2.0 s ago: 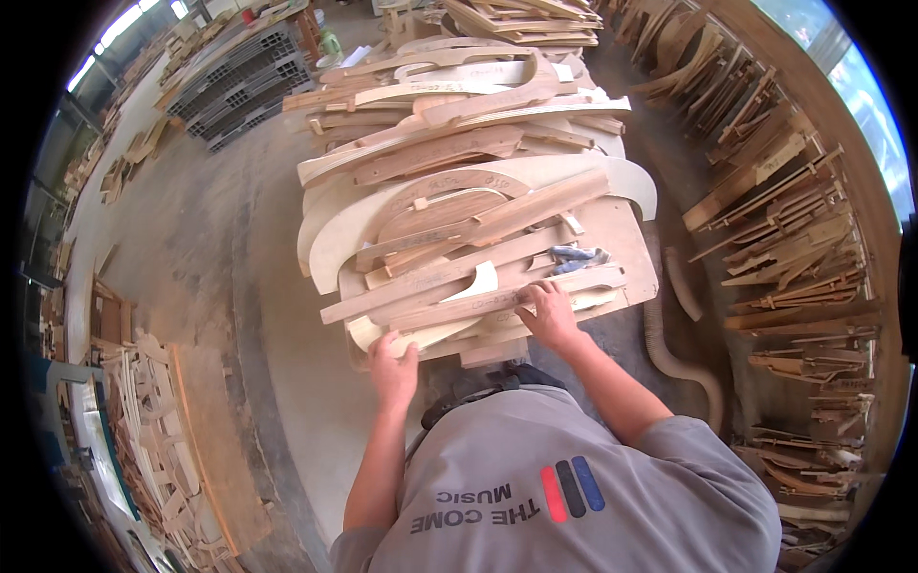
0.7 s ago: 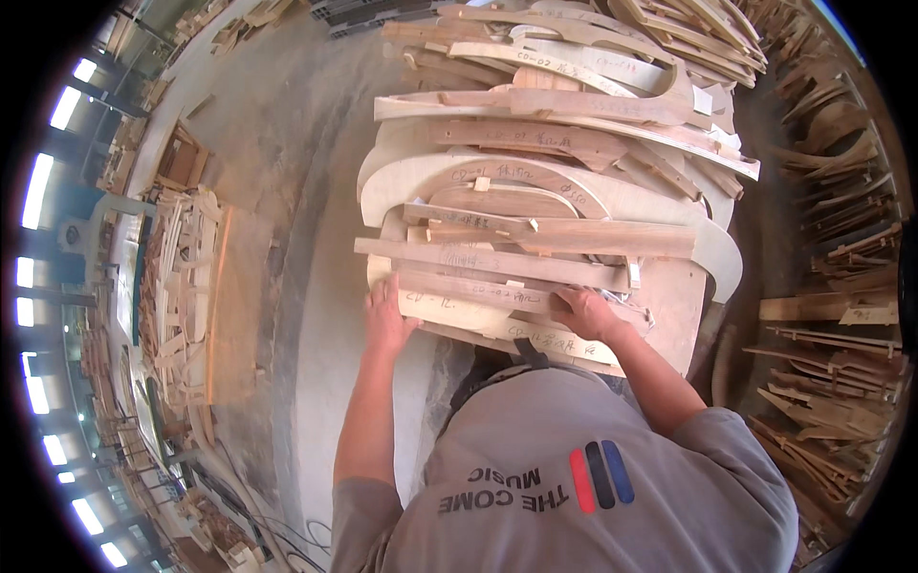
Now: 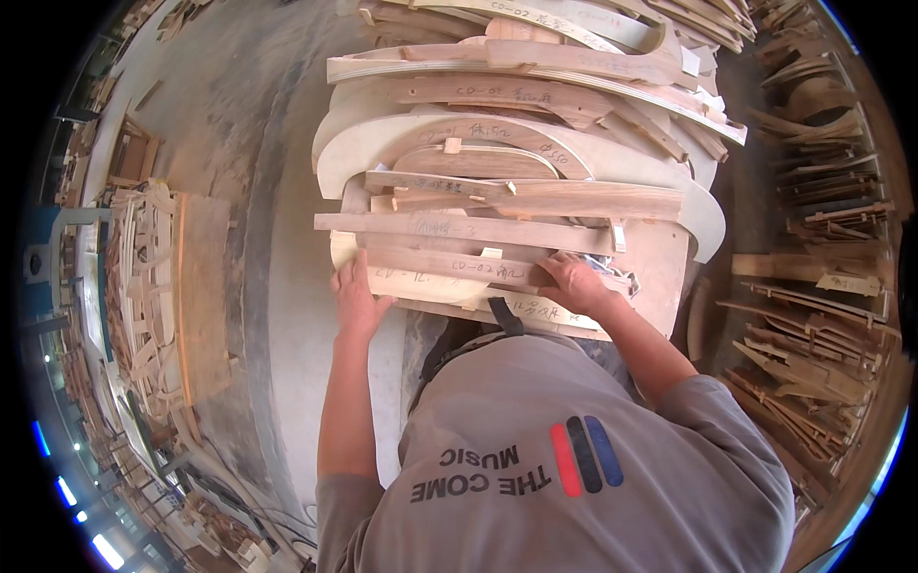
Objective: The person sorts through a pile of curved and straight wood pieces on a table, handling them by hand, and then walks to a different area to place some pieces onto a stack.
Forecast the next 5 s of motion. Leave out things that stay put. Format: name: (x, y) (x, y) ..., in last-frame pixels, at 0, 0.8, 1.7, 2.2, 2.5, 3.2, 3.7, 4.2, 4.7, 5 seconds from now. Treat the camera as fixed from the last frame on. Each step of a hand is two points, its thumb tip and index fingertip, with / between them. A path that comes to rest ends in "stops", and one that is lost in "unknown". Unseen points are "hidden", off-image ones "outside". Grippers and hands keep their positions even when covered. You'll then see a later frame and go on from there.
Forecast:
thin short slat with end block: (439, 185) (433, 184) (438, 256) (450, 287) stops
long wide reddish plank: (552, 199) (552, 199) (552, 199) (544, 194) (536, 211) (515, 268) (522, 268) stops
right hand: (544, 292)/(542, 262) (495, 210)/(493, 182) (513, 293)/(508, 267) (576, 213)/(581, 177) (575, 219)/(577, 201) (555, 298)/(559, 283) (554, 302)/(556, 285) (625, 261)/(629, 251) (529, 285)/(533, 243) (528, 282)/(532, 239)

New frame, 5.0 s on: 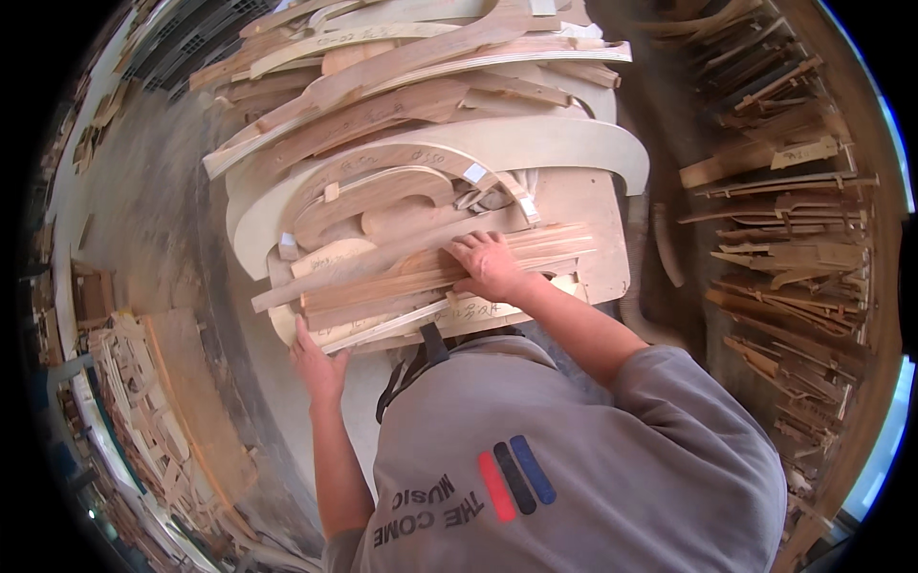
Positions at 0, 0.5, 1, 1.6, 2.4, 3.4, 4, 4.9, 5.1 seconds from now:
long wide reddish plank: (442, 272) (445, 289) (446, 288) (481, 281) stops
long narrow straight slat: (387, 256) (387, 256) (387, 256) (379, 267) (385, 272) (384, 274) (291, 299) stops
small curved wood piece with block: (369, 192) (369, 192) (369, 192) (369, 192) (363, 197) (410, 271) (416, 282) stops
wooden arc with one white face: (380, 156) (380, 156) (380, 156) (380, 156) (380, 156) (380, 156) (381, 166) (396, 285) (397, 288)
left hand: (347, 351)/(297, 314) (351, 351)/(295, 322) (357, 347)/(313, 312) (365, 348)/(313, 316) (404, 298)/(375, 272) (384, 296)/(358, 274) (390, 305)/(384, 283) (392, 320)/(381, 307) (393, 323)/(373, 308)
right hand: (461, 286)/(449, 244) (485, 303)/(469, 260) (473, 289)/(468, 256) (455, 252)/(447, 237) (427, 223)/(417, 201) (488, 268)/(464, 248) (445, 185)/(444, 145) (457, 280)/(445, 257) (455, 282)/(451, 261)

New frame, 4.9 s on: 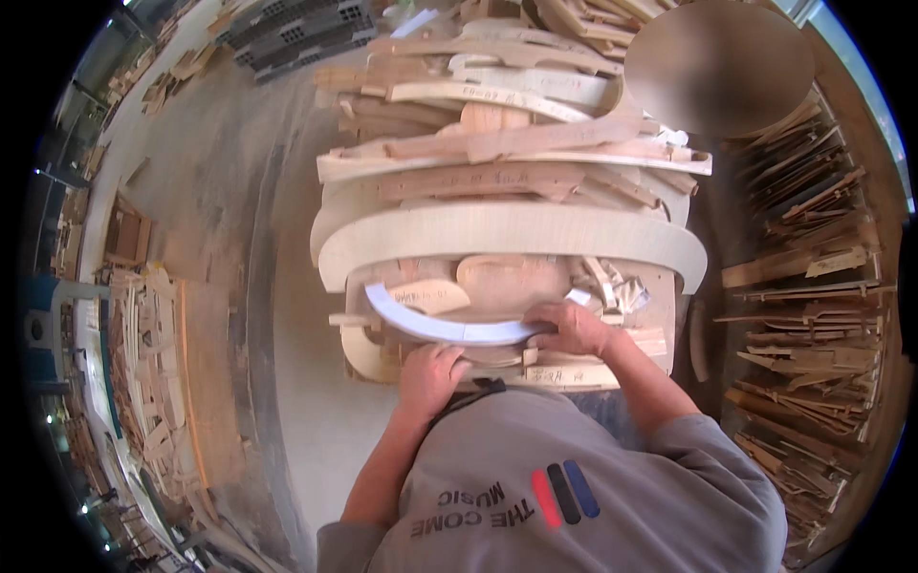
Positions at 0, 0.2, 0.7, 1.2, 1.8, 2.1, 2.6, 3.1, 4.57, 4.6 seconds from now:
wooden arc with one white face: (473, 334) (471, 336) (474, 333) (467, 337) (479, 323) (489, 323) (562, 267) stops
small pale labelled template: (427, 297) (427, 297) (432, 292) (428, 286) (499, 269) (516, 278) (511, 294) (486, 282) (480, 270) (480, 270)
large pale curved plywood board: (512, 229) (512, 229) (512, 229) (512, 229) (512, 229) (512, 229) (512, 229) (512, 229) (520, 306) (520, 305)
left hand: (468, 365)/(461, 351) (471, 369)/(456, 351) (477, 369)/(464, 322) (480, 369)/(468, 327) (483, 360)/(461, 313) (478, 348)/(455, 310) (447, 304)/(425, 283) (453, 315)/(427, 286) (476, 328)/(464, 299) (475, 328)/(463, 300)
right hand: (538, 343)/(531, 320) (534, 344)/(532, 324) (462, 300)/(455, 278) (452, 292)/(454, 274) (526, 273)/(505, 261) (539, 280)/(517, 268) (536, 277)/(518, 267) (506, 291)/(499, 273) (565, 330)/(559, 296) (564, 333)/(559, 296)

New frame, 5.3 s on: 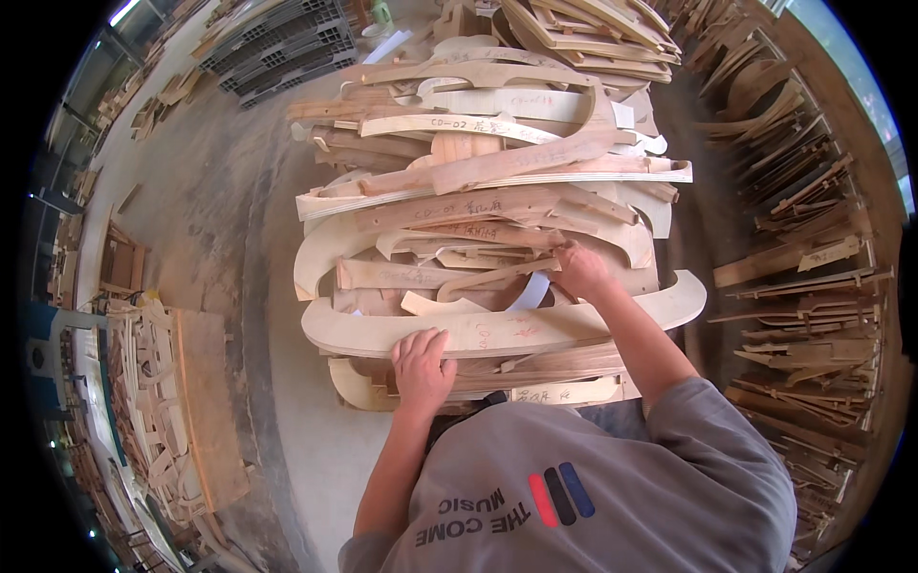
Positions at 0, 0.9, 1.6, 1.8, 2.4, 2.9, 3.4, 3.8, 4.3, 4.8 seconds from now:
slim hook-ended wood piece: (499, 275) (481, 290) (461, 293) (457, 285) (562, 251) (475, 292) (452, 288) (450, 278) stops
right hand: (548, 277)/(557, 255) (543, 282)/(540, 288) (529, 298)/(525, 289) (528, 300)/(520, 283) (510, 271)/(509, 270) (427, 336)/(422, 336) (497, 310)/(502, 295) (561, 288)/(571, 273) (574, 310)/(579, 294) (547, 275)/(557, 259)

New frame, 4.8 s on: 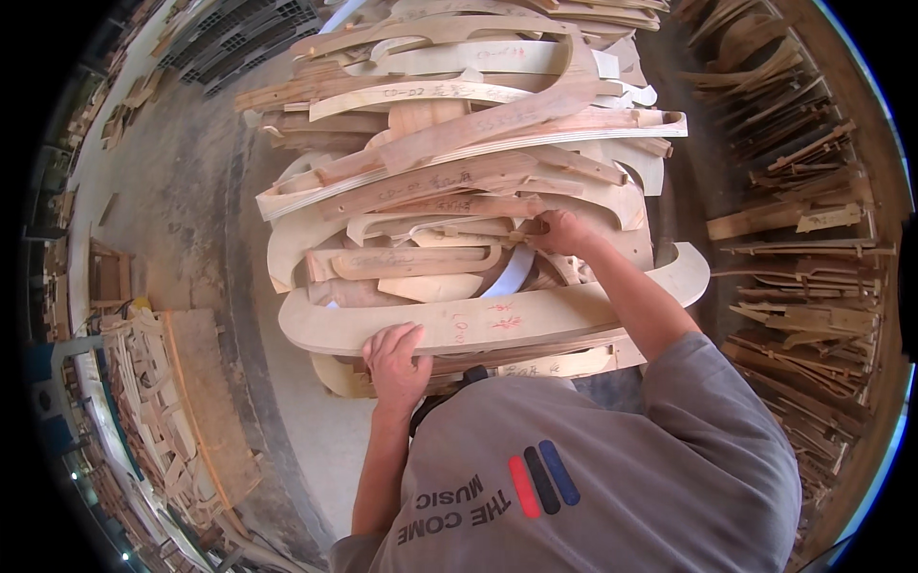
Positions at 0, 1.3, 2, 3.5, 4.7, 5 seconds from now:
tapered brown wood piece: (480, 232) (454, 255) (436, 263) (395, 260) stops
left hand: (424, 350)/(420, 330) (424, 348)/(421, 327) (432, 345)/(405, 313) (411, 320)/(420, 298) (354, 321)/(351, 303) (354, 323)/(351, 305)
right hand: (530, 241)/(540, 222) (506, 293)/(503, 264) (523, 294)/(508, 268) (496, 253)/(487, 250) (498, 271)/(495, 272) (499, 274)/(495, 275)

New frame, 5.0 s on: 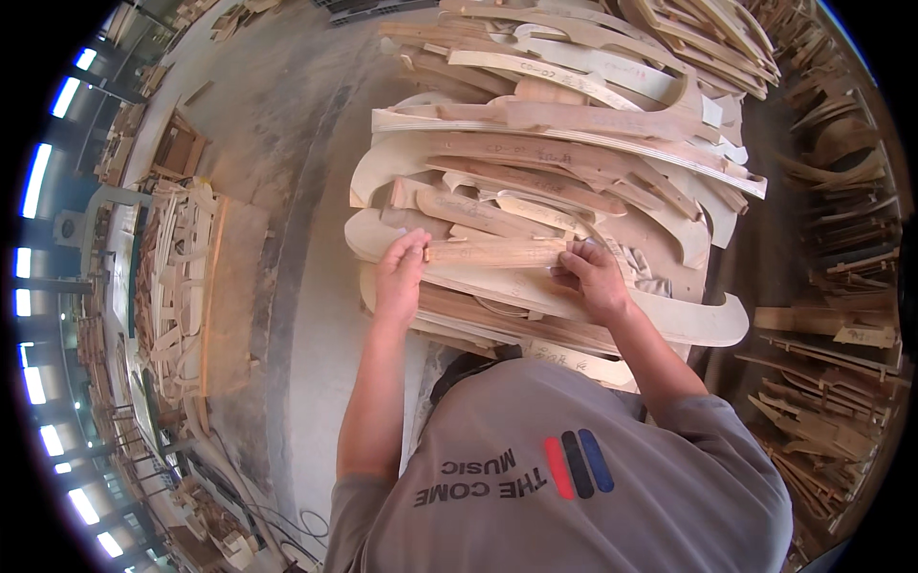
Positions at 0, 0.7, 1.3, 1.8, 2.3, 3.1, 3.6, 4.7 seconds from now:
short straight wood strip with tabs: (495, 254) (454, 244) (419, 221) (374, 220) (380, 220) (461, 230) (469, 240) (486, 229)
flat greyish labelled slat: (407, 195) (407, 195) (407, 195) (454, 206) (445, 220) (516, 253) (508, 255) hidden
reddish pointed labelled slat: (531, 183) (531, 183) (531, 183) (531, 183) (531, 183) (531, 183) (498, 193) (516, 245)
left hand: (417, 246)/(420, 231) (421, 275)/(407, 255) (385, 264)/(378, 260) (361, 271)/(359, 266) (368, 271)/(364, 267) (418, 227)/(423, 205) (433, 234)/(428, 227) (493, 241)/(472, 222)
right hand: (564, 251)/(560, 252) (537, 237)/(544, 236) (529, 247)/(532, 218) (518, 250)/(516, 233) (493, 238)/(485, 225) (539, 255)/(534, 235) (547, 228)/(548, 205) (582, 222)/(596, 209)

